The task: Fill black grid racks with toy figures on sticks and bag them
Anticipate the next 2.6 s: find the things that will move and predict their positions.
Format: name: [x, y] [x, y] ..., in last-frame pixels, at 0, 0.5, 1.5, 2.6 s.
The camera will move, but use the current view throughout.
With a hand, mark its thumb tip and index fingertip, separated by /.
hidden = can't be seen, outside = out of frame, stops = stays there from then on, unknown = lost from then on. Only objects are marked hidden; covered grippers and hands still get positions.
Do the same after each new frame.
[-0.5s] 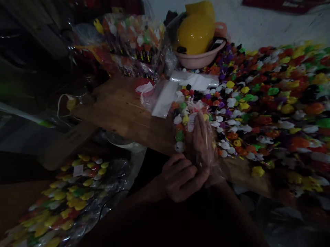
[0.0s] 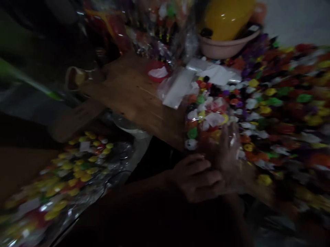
clear bag with rack of toy figures: [207, 127] [216, 132] stops
small white paper label: [213, 121] [219, 127] [216, 126] [212, 126]
left hand: [219, 186]/[224, 185] [229, 179]/[232, 157] [206, 137]/[215, 139] [212, 133]/[212, 135]

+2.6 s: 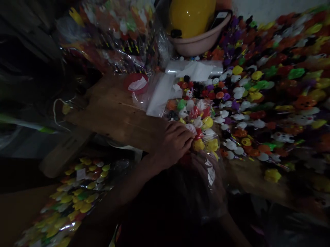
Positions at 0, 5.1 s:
clear bag with rack of toy figures: [196, 134] [124, 209]
small white paper label: [191, 129] [127, 205]

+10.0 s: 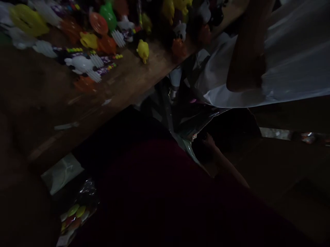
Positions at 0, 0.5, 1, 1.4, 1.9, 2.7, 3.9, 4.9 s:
black grid rack: hidden hidden outside [2, 120] [34, 113] [42, 103] [40, 111] [68, 104]
yellow and white toy figures on sticks: [28, 21] [28, 21] [28, 21] [28, 21] [28, 21] outside outside outside

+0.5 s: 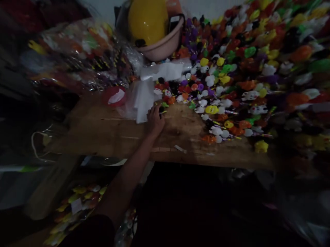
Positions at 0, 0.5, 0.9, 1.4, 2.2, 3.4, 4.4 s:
black grid rack: hidden [167, 135] [168, 135] [175, 138] [181, 136] [178, 139] [182, 140]
yellow and white toy figures on sticks: [211, 110] [211, 110] [211, 110] [211, 110] [190, 106] [174, 106] [171, 107]
left hand: [162, 116]/[162, 105] [144, 105]/[146, 102] [153, 108]/[156, 105] [174, 131]/[172, 120] [167, 122]/[169, 116] [170, 116]/[170, 106] [170, 119]/[170, 114]

